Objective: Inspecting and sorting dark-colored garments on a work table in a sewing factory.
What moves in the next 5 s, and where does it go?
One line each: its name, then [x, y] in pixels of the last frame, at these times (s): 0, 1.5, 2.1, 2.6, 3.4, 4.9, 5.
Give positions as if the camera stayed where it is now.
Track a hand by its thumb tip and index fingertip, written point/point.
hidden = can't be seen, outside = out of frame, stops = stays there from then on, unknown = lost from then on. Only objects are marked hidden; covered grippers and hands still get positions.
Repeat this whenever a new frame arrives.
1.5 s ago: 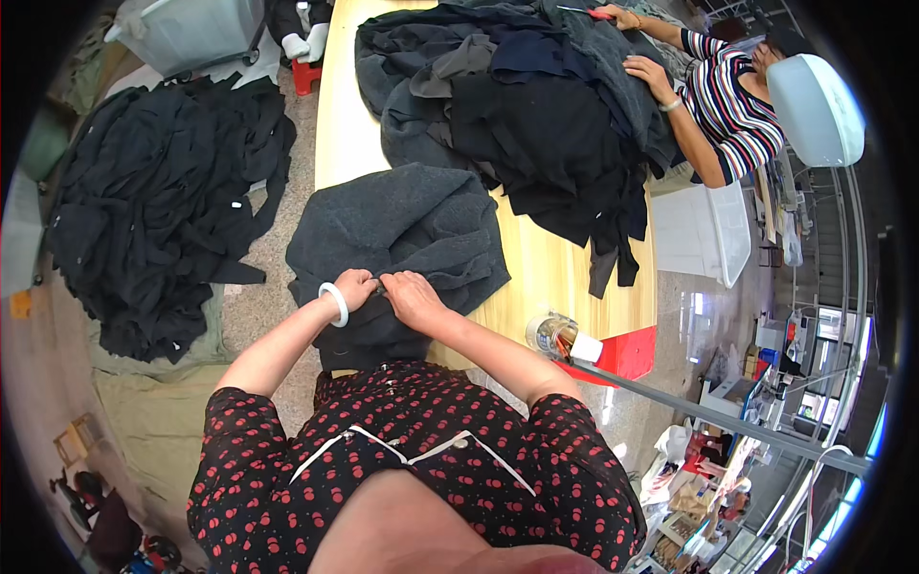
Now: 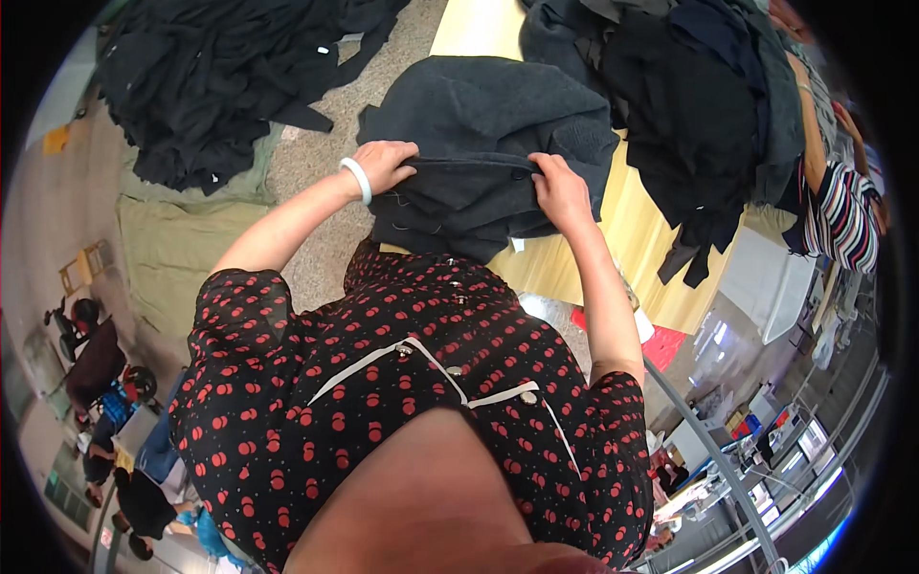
dark grey buttoned coat: [481, 143] [488, 146] [492, 140] [496, 142] [488, 141] [453, 139] [453, 138]
left hand: [414, 175]/[410, 162] [437, 198]/[420, 196] [444, 157]/[435, 152] [448, 167]/[440, 170] [454, 190]/[443, 180] [430, 199]/[428, 190] [429, 197]/[428, 189]
right hand: [537, 179]/[532, 158] [455, 198]/[456, 196] [456, 173]/[456, 170] [458, 176]/[460, 167] [462, 183]/[458, 179] [443, 198]/[446, 197] [444, 198]/[447, 197]

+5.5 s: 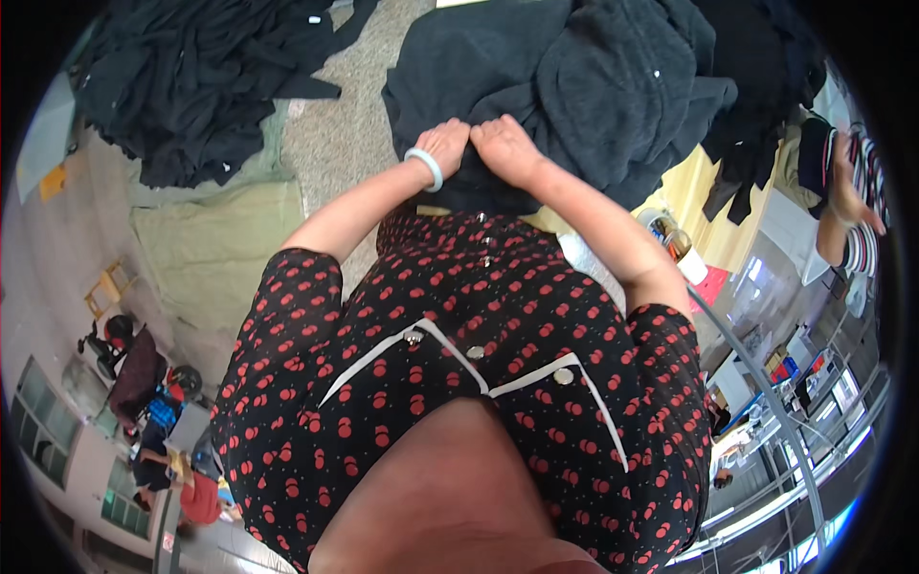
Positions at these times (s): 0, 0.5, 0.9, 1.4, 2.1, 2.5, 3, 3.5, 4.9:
dark grey buttoned coat: [467, 83] [476, 96] [472, 108] [169, 28] hidden hidden hidden hidden hidden
dark grey buttoned coat: [625, 93] [625, 93] [615, 92] [652, 104] [555, 101] [537, 110] [594, 111] [590, 77] [555, 105]
left hand: [458, 140]/[461, 137] [453, 118]/[461, 66] [406, 79]/[410, 67] unknown
right hand: [481, 142]/[483, 142] [551, 77]/[568, 47] [654, 95]/[671, 89] [770, 144]/[771, 133] [461, 171]/[444, 154] [602, 70]/[614, 56] [805, 128]/[815, 120] [761, 180]/[767, 178] [542, 197]/[546, 173]

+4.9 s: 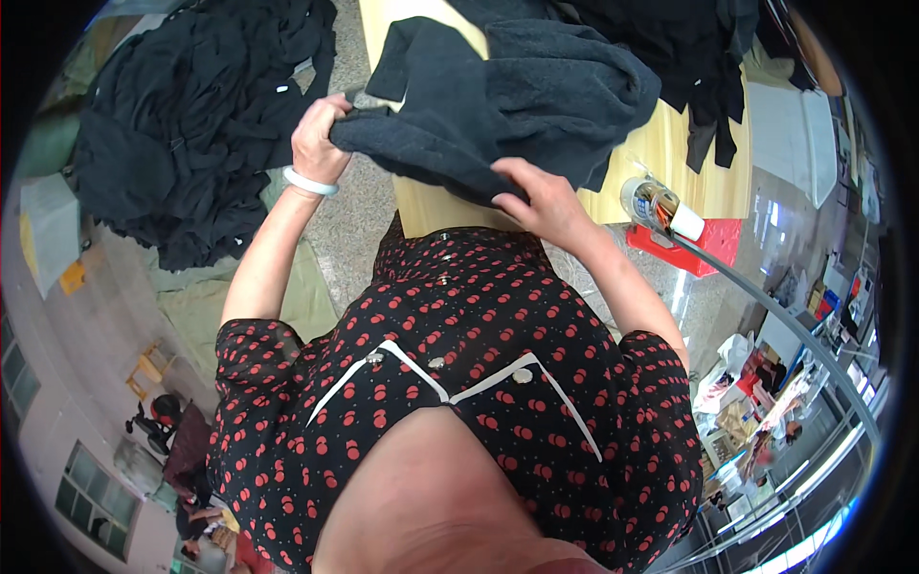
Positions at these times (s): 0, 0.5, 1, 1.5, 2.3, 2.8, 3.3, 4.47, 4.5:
dark grey buttoned coat: [495, 108] [492, 112] [509, 103] [517, 90] [461, 96] [479, 77] [729, 137] [527, 109] [526, 109]
left hand: [355, 125]/[345, 121] [397, 217]/[395, 210] [460, 173]/[463, 153] [509, 162]/[499, 96] outside unknown
right hand: [502, 198]/[499, 175] [580, 122]/[582, 113] [554, 152]/[566, 128] [529, 107]/[514, 121] [547, 114]/[532, 48] [614, 77]/[609, 65] unknown

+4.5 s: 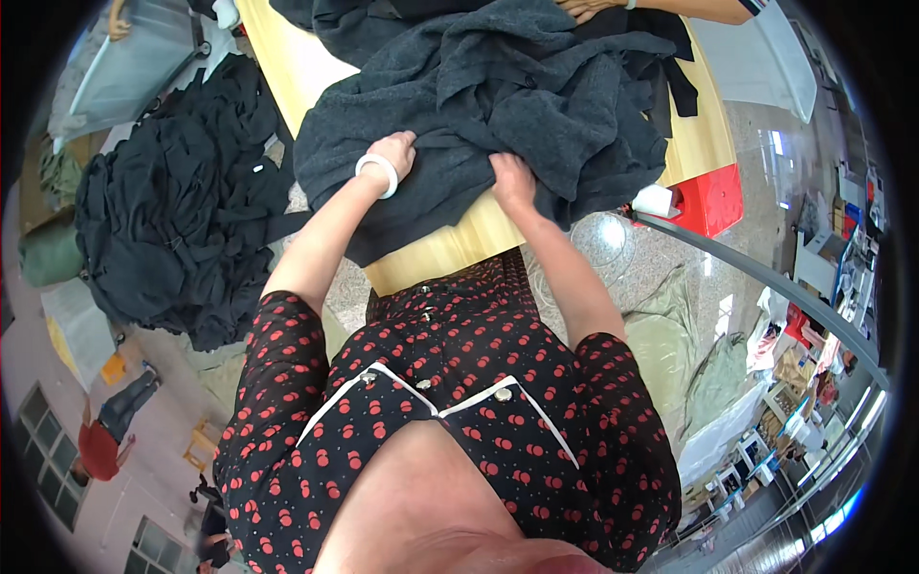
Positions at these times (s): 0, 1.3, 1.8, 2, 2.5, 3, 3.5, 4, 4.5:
dark grey buttoned coat: [452, 136] [437, 132] [428, 145] [431, 149] [442, 150] [421, 138] [425, 127] [423, 120] [430, 130]
left hand: [409, 148]/[411, 140] [442, 185]/[438, 180] [369, 209]/[365, 216] [388, 197]/[386, 190] [442, 173]/[438, 163] [407, 192]/[408, 172] [414, 151]/[405, 155] [422, 142]/[420, 155] [442, 179]/[426, 172]
right hand: [502, 176]/[495, 156] [486, 186]/[482, 175] [483, 202]/[471, 198] [483, 207]/[477, 202] [474, 249]/[471, 248] [439, 184]/[427, 174] [445, 170]/[435, 160] [440, 154]/[429, 140] [446, 167]/[441, 157]

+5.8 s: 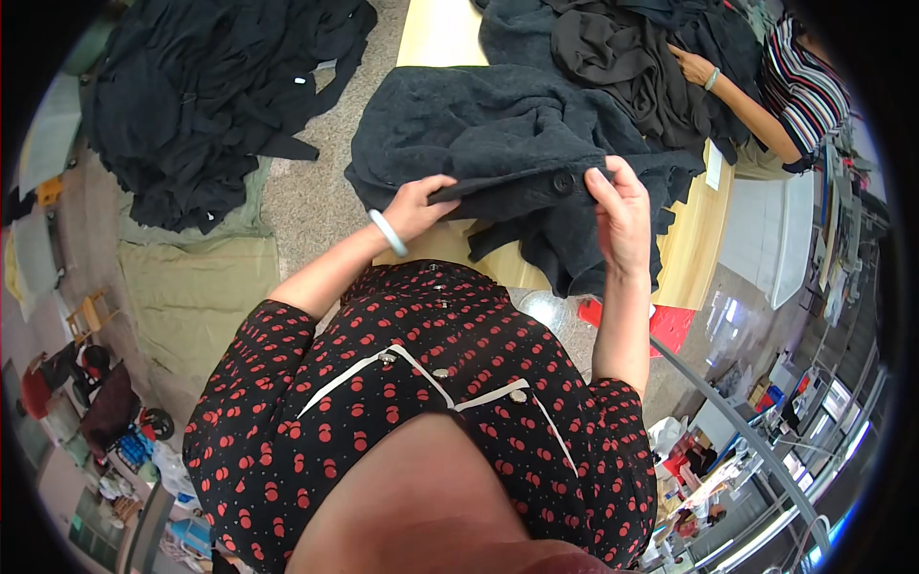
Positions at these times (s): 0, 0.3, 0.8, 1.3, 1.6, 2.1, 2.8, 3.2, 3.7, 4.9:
dark grey buttoned coat: [495, 158] [501, 162] [518, 190] [501, 175] [501, 171] [508, 171] [522, 168] [529, 158] [519, 169] [496, 163]
left hand: [452, 204]/[455, 194] [439, 206]/[434, 158] [417, 200]/[418, 190] [435, 152]/[429, 146] [466, 149]/[461, 133] [500, 162]/[495, 139] [509, 157]/[498, 156] [510, 169]/[501, 157] [503, 165]/[501, 160] [454, 163]/[442, 155]
right hand: [594, 177]/[591, 162] [627, 195]/[619, 178] [692, 201]/[690, 184] [533, 149]/[533, 139] [511, 165]/[510, 157] [518, 175]/[517, 174] [519, 172]/[521, 161] [520, 170]/[522, 162] [531, 176]/[528, 175] [464, 186]/[466, 181]

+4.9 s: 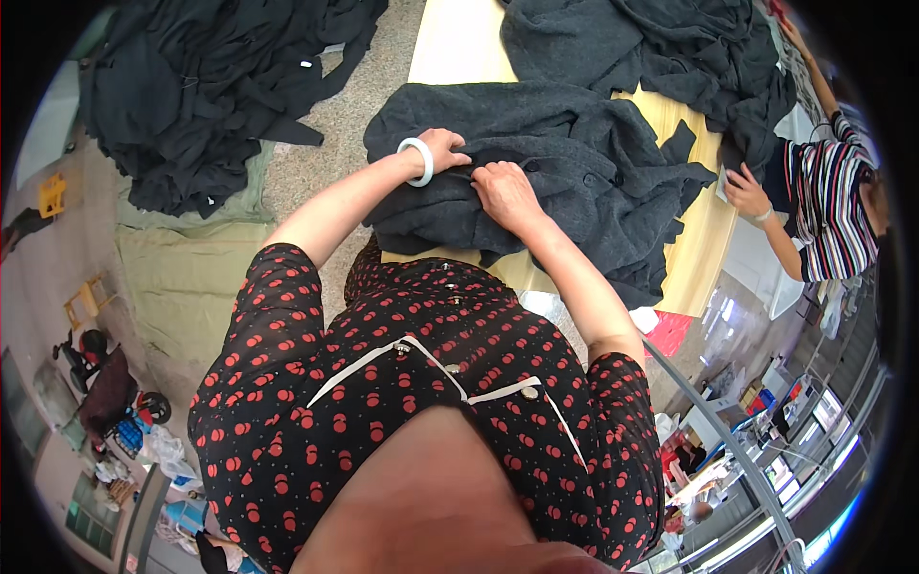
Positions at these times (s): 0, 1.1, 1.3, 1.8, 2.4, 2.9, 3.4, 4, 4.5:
left hand: [466, 162]/[454, 153] [464, 172]/[459, 167] [466, 169]/[463, 163] [454, 163]/[450, 163] [402, 184]/[415, 166] [407, 182]/[408, 175] [418, 160]/[408, 167] [424, 176]/[419, 169] [415, 161]/[413, 156]
right hand: [477, 188]/[479, 183] [486, 176]/[486, 170] [492, 175]/[489, 163] [499, 166]/[499, 159] [418, 196]/[431, 181] [417, 191]/[417, 190] [421, 175]/[422, 167] [434, 174]/[427, 166] [439, 170]/[431, 160]

